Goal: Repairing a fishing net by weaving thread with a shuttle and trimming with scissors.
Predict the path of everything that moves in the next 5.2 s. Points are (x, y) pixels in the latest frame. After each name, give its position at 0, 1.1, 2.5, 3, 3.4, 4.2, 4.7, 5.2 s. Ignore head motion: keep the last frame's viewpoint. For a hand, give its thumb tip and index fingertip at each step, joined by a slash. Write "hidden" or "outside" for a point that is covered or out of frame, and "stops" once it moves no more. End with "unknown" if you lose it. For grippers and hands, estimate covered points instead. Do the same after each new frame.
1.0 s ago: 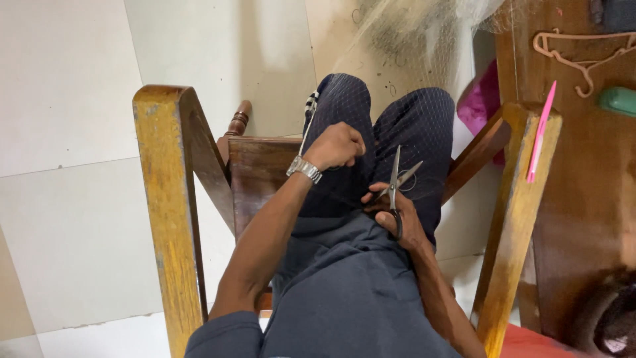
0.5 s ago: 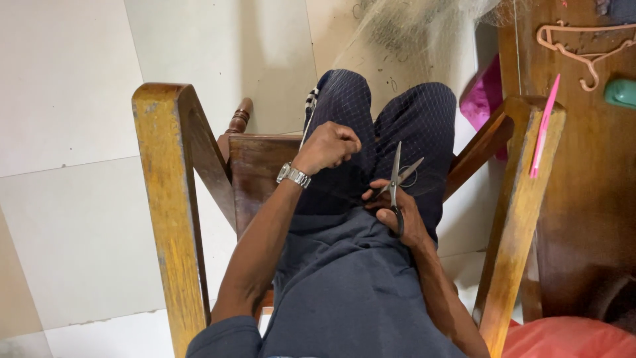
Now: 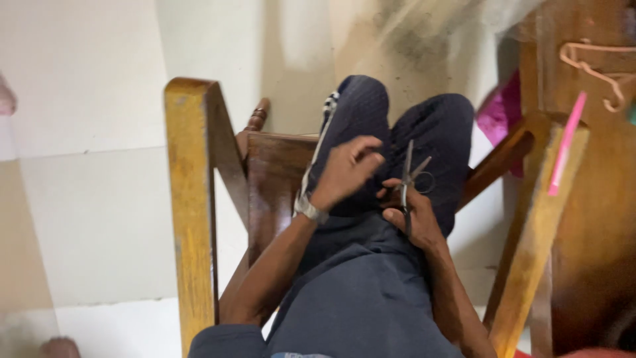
black-handled scissors: (406, 183) (298, 177) (269, 189) stops
pink netting shuttle: (567, 142) (567, 142) (567, 142) (584, 140) (404, 184) (408, 179) (412, 175) (419, 157)
left hand: (379, 159)/(381, 141) (285, 152)/(298, 163) (387, 182)/(392, 172) (388, 212)/(392, 201) (387, 217)/(382, 214) (372, 146)/(380, 135) (383, 145)/(385, 135) (381, 149)/(376, 139)
right hand: (383, 213)/(385, 186) (370, 224)/(370, 198) (617, 154)/(619, 152) (585, 153)/(585, 150) (411, 191)/(413, 187) (412, 189)/(413, 186) (416, 184)/(417, 182) (425, 164)/(424, 160)

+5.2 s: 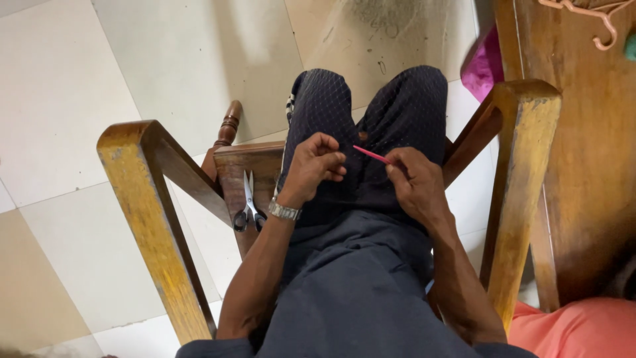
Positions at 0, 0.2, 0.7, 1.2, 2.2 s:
pink netting shuttle: (382, 159) (367, 163) (362, 168) (353, 160) (347, 157)
translucent fishing net: (370, 75) (364, 75) (357, 76) (359, 77) (350, 79)
left hand: (342, 156)/(336, 146) (339, 156)/(332, 149) (332, 156)/(326, 153) (333, 158)/(327, 155) (328, 159)/(321, 162)
right hand: (388, 168)/(386, 164) (376, 169)/(374, 165) (370, 175)/(368, 171) (358, 169)/(357, 160) (358, 160)/(351, 147)

